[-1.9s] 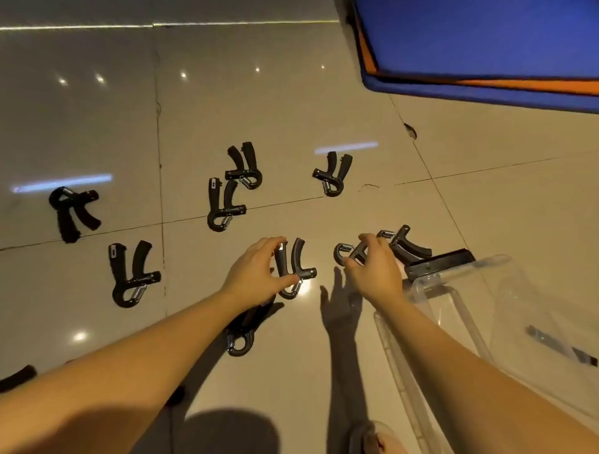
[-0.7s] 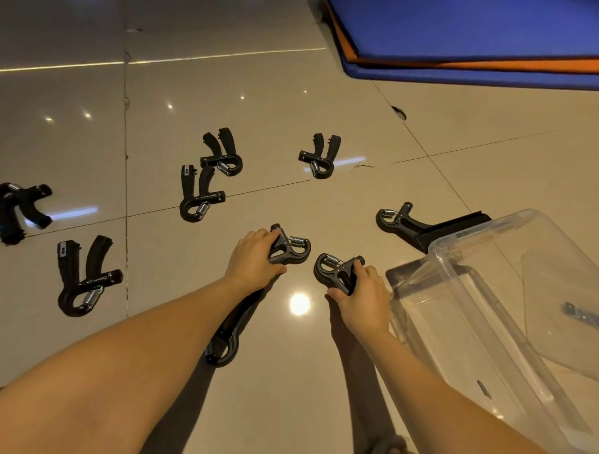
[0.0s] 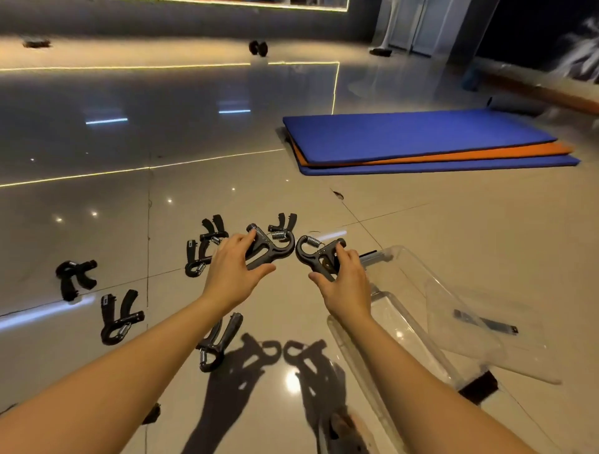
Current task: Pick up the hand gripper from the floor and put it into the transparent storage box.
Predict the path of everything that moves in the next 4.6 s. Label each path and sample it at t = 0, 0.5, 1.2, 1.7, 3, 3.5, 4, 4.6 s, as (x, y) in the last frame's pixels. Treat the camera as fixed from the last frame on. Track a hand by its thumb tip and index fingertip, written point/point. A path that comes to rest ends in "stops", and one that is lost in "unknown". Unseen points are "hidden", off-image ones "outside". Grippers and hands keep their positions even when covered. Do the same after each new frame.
black hand gripper: (266, 246) (351, 261) (411, 290) (395, 292) (381, 306) stops
black hand gripper: (320, 256) (449, 232) (466, 271) (445, 259) (435, 258) (438, 255) (421, 256) (403, 289)
left hand: (274, 262)/(252, 229) (365, 278)/(330, 239) (416, 310)/(402, 281) (402, 308)/(385, 285) (390, 316)/(373, 293) (396, 264)/(393, 264) (406, 250)/(404, 249) (409, 268)/(393, 261)
right hand: (309, 271)/(333, 248) (434, 254)/(452, 233) (455, 281)/(476, 267) (437, 264)/(457, 255) (431, 264)/(446, 254) (431, 262)/(448, 250) (412, 269)/(436, 242) (426, 283)/(423, 287)

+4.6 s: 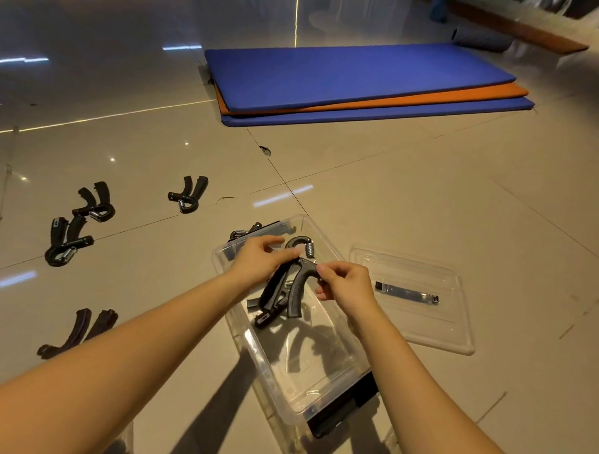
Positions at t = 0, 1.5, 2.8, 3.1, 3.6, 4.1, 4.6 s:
black hand gripper: (292, 276) (309, 323) (303, 320) (293, 323) stops
left hand: (298, 251)/(287, 239) (302, 334)/(299, 312) (295, 330)/(287, 308) (299, 308)/(292, 277) (207, 218)/(198, 208) (189, 206)/(177, 190) (204, 208)/(186, 194)
right hand: (320, 267)/(316, 272) (341, 270)/(343, 257) (340, 270)/(343, 259) (339, 272)/(344, 260) (286, 215)/(289, 204) (231, 224)/(234, 197) (248, 249)/(236, 225)

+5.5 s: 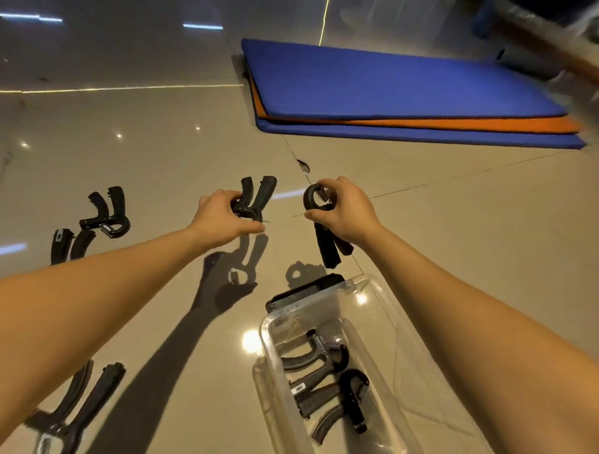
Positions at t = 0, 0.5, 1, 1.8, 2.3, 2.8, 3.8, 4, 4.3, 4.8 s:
black hand gripper: (252, 200) (332, 262) (392, 340) (338, 322) stops
black hand gripper: (326, 223) (432, 346) outside outside outside outside outside outside stops
left hand: (265, 227)/(249, 210) (339, 310)/(325, 265) (398, 397)/(378, 318) (340, 366)/(325, 298) (340, 364)/(322, 299) stops
right hand: (304, 211)/(317, 183) (413, 316)/(426, 276) (444, 444)/(453, 387) outside/(398, 438) outside/(375, 408) outside/(370, 396) (374, 446)/(360, 395) (364, 422)/(367, 400) (370, 421)/(362, 396) (372, 424)/(371, 400)

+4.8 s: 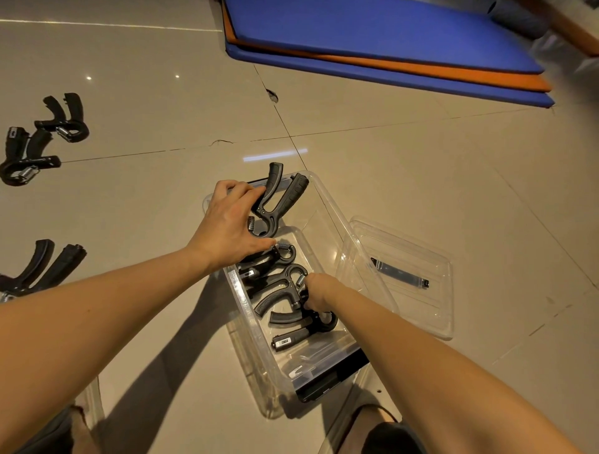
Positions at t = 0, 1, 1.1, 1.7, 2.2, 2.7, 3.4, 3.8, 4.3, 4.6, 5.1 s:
black hand gripper: (276, 201) (276, 202) (278, 206) (311, 229) (368, 216) (364, 244) (346, 277) (325, 302) (326, 314) (323, 316) (278, 296)
black hand gripper: (302, 323) (309, 335) (309, 335) (309, 335) (309, 335) (309, 335) (309, 335) (309, 335) (309, 335) (309, 335) hidden
transparent storage box with black latches: (294, 284) (294, 284) (294, 284) (294, 284) (294, 284) (294, 284) (294, 284) (294, 284) (294, 284) (287, 274) (258, 251)
left hand: (277, 237)/(262, 185) (275, 239)/(262, 185) (276, 243)/(265, 187) (287, 261)/(322, 189) (335, 211)/(333, 203) (345, 271)/(351, 245) (324, 299)/(327, 256) (314, 331)/(301, 308) (317, 345)/(301, 316) (311, 342)/(299, 320) (258, 306)/(263, 282)
right hand: (309, 305)/(312, 291) (306, 267)/(305, 246) (322, 232)/(321, 225) (325, 203)/(318, 208) (385, 213)/(374, 216) (367, 214)/(359, 232) (345, 248)/(340, 254) (361, 261)/(360, 249) (365, 260)/(363, 251) (364, 261)/(361, 254) (332, 246)/(326, 255)

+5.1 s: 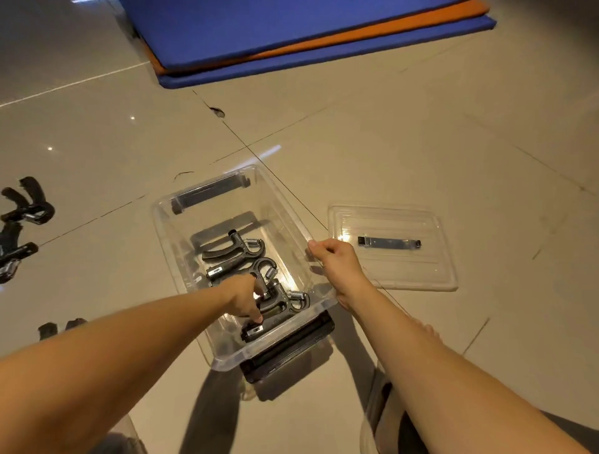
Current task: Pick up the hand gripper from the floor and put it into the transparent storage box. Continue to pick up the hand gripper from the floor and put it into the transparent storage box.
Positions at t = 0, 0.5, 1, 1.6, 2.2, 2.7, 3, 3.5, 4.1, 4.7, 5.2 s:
black hand gripper: (277, 305) (237, 276) stops
black hand gripper: hidden hidden hidden outside outside outside outside outside outside outside (3, 58)
black hand gripper: (61, 329) (61, 329) (61, 329) (61, 329) (58, 368) (62, 365) (66, 355) (2, 305) (1, 222) (166, 145) (234, 98)
transparent storage box with black latches: (245, 269) (233, 240) (229, 237) (245, 235) stops
left hand: (261, 320)/(261, 295) (222, 275)/(235, 260) (125, 248)/(124, 223) outside outside outside outside outside outside outside (57, 70)/(55, 15)
right hand: (310, 243)/(307, 252) (289, 228)/(287, 239) (241, 210)/(264, 200) outside/(3, 337) (49, 398)/(23, 363) (46, 390)/(54, 355) (43, 380)/(67, 350) outside outside outside/(104, 167) (153, 24)/(208, 94)

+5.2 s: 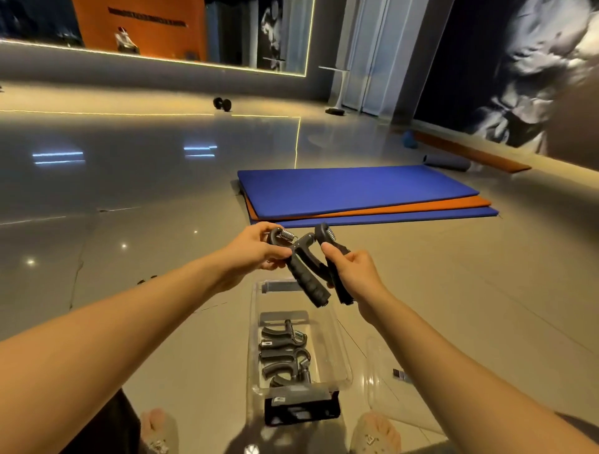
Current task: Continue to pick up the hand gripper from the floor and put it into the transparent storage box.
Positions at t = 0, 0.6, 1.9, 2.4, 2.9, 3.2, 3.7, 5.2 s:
black hand gripper: (299, 261) (281, 249) (282, 229) (285, 230) (286, 226) (286, 227) (288, 232) (296, 324)
black hand gripper: (334, 262) (322, 241) (303, 222) (304, 224) (310, 221) (313, 221) (319, 224) (327, 268)
left hand: (288, 254)/(288, 234) (277, 242)/(283, 230) (291, 249)/(287, 239) (288, 253)/(285, 241) (298, 245)/(286, 226) (295, 241)/(280, 217) (287, 255)/(285, 215) (285, 336)/(288, 320)
right hand: (324, 242)/(329, 263) (314, 226)/(317, 247) (288, 223)/(296, 231) (291, 227)/(298, 232) (298, 227)/(299, 231) (302, 225)/(302, 230) (308, 226)/(310, 234) (319, 282)/(334, 272)

